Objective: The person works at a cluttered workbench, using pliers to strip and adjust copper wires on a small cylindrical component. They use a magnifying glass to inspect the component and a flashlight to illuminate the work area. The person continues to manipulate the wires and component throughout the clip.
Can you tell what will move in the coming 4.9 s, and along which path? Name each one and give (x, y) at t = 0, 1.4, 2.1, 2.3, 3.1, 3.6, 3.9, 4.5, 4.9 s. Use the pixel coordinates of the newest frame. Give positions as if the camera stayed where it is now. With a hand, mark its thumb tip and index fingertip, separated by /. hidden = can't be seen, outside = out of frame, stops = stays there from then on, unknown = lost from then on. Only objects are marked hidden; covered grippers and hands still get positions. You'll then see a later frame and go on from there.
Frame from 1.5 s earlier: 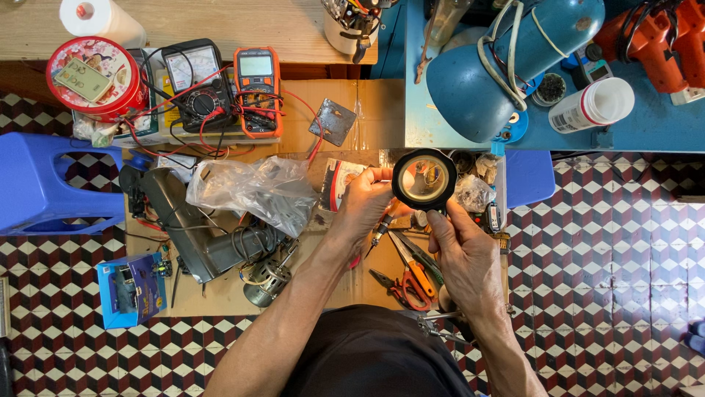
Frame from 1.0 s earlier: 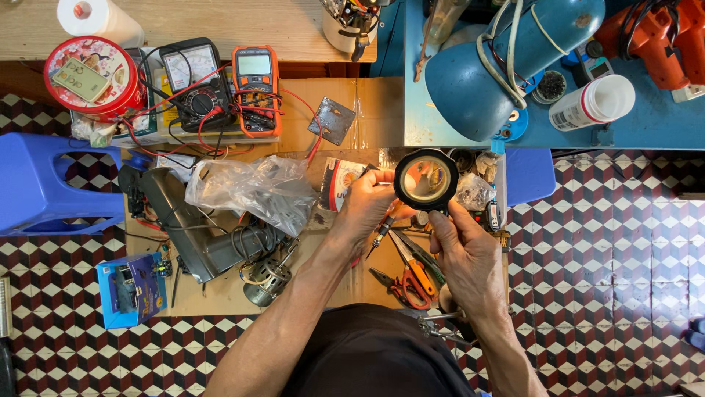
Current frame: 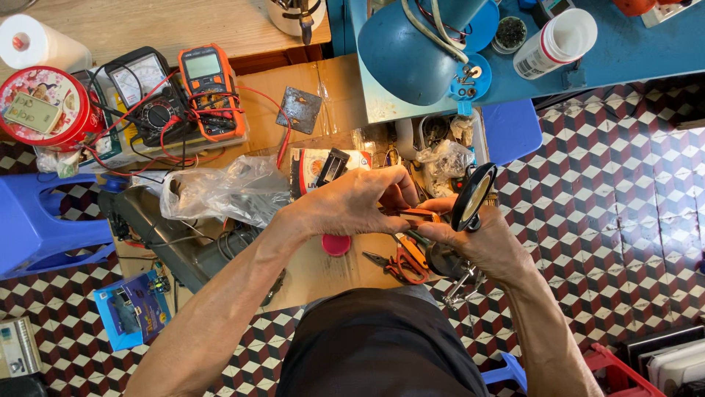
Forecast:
black magnifying glass with metal clip stand: (474, 197) (495, 200) (500, 177) (504, 169) (492, 127) (443, 198) (450, 183) (427, 147) (390, 159)
copper wire coil armature with metal shaft: (422, 215) (386, 168) (378, 167) (389, 173) (396, 190) (367, 156) (372, 152) (372, 143) (374, 149)
left hand: (410, 227)/(406, 202) (406, 187)/(391, 170) (360, 184)/(356, 152) (366, 190)/(368, 158) (368, 212)/(381, 204) (361, 172)/(374, 162) (365, 158)/(377, 155) (361, 141)/(375, 146) (362, 150)/(378, 145)
right hand: (423, 230)/(419, 215) (433, 211)/(424, 202) (455, 182)/(437, 182) (450, 165)/(441, 179) (438, 156)/(434, 162) (449, 226)/(441, 230) (452, 212)/(443, 229) (439, 181)/(425, 173) (411, 191)/(404, 184)

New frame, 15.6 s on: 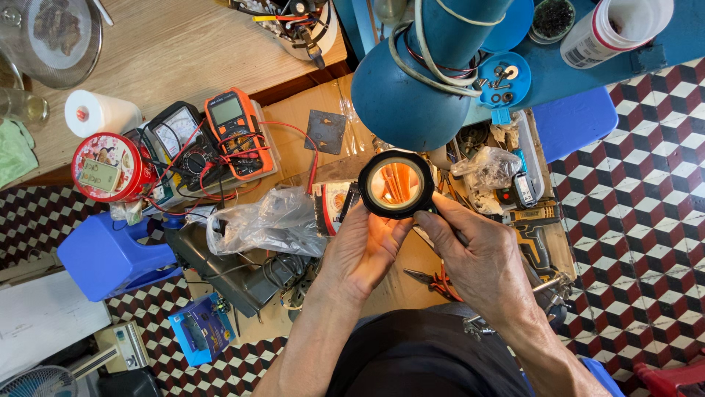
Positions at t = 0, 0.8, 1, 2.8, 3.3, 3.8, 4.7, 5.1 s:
black magnifying glass with metal clip stand: (395, 184) (569, 226) (523, 242) (459, 152) stops
copper wire coil armature with metal shaft: (395, 181) (359, 234) (346, 285) (313, 351) (340, 374) (355, 386) (345, 334) (360, 374)
left hand: (373, 187)/(387, 182) (348, 226)/(364, 218) (343, 277)/(359, 262) (337, 312)/(358, 296) (351, 316)/(377, 294) (356, 321)/(390, 301) (360, 319)/(377, 308) (384, 313)/(408, 307)
right hand: (424, 221)/(426, 200) (570, 246)/(548, 245) (523, 252)/(510, 251) outside unknown

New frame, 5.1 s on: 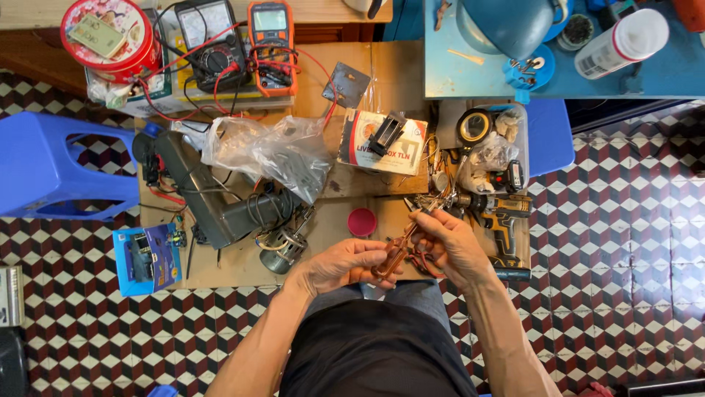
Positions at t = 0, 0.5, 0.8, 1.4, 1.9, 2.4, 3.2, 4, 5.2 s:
copper wire coil armature with metal shaft: (399, 249) (424, 149) (415, 135) (409, 142) (417, 137) stops
red-handled scissors: (423, 258) (423, 258) (423, 258) (423, 258) (423, 258) (423, 258) (423, 258) (428, 254) (531, 271)
thin wooden stick: (466, 56) (466, 56) (466, 56) hidden hidden (471, 81) (402, 209) (397, 224) (446, 189)
left hand: (382, 250)/(401, 254) (366, 197)/(370, 198) (360, 166)/(344, 156) (370, 168)/(339, 139) (350, 162)/(319, 136) (442, 150)/(433, 122) (393, 211)/(398, 213) (389, 225)/(394, 226) (445, 172)/(453, 178)
right hand: (422, 215)/(415, 217) (437, 117)/(436, 126) (420, 110)/(421, 117) (409, 116)/(404, 123) (481, 62)/(482, 68) (484, 94)/(488, 98) (404, 266)/(407, 258) (435, 270)/(447, 244) (524, 294)/(519, 279)

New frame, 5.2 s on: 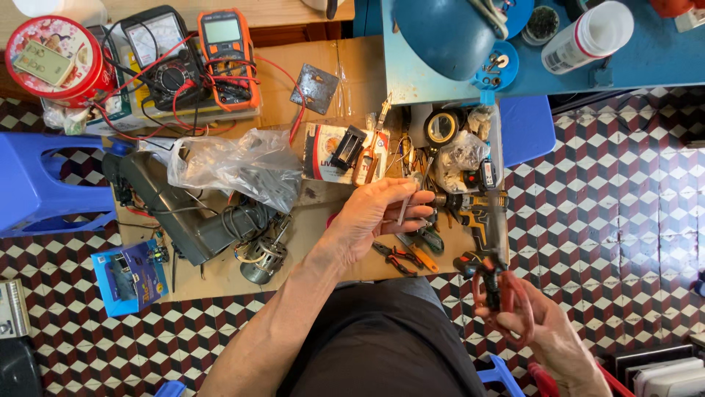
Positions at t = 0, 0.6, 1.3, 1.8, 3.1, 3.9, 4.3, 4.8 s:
red-handled scissors: (498, 276) (441, 173) (436, 160) (440, 164) (436, 144) (441, 131) (437, 125) (446, 123)
thin wooden stick: (404, 207) (390, 112) (385, 107) (391, 108) hidden hidden hidden hidden
left hand: (407, 185)/(418, 188) (394, 120)/(396, 121) (388, 117)/(393, 120) (393, 118)/(398, 119) (403, 86)/(397, 87) (429, 71)/(429, 67) (441, 60)/(441, 53) (441, 50)/(443, 41)
right hand: (493, 297)/(492, 279) (416, 196)/(444, 197) (411, 187)/(435, 180) (413, 188)/(437, 184) (414, 160)/(426, 166) (411, 139)/(422, 166) (405, 126)/(418, 164) (410, 129)/(420, 160)

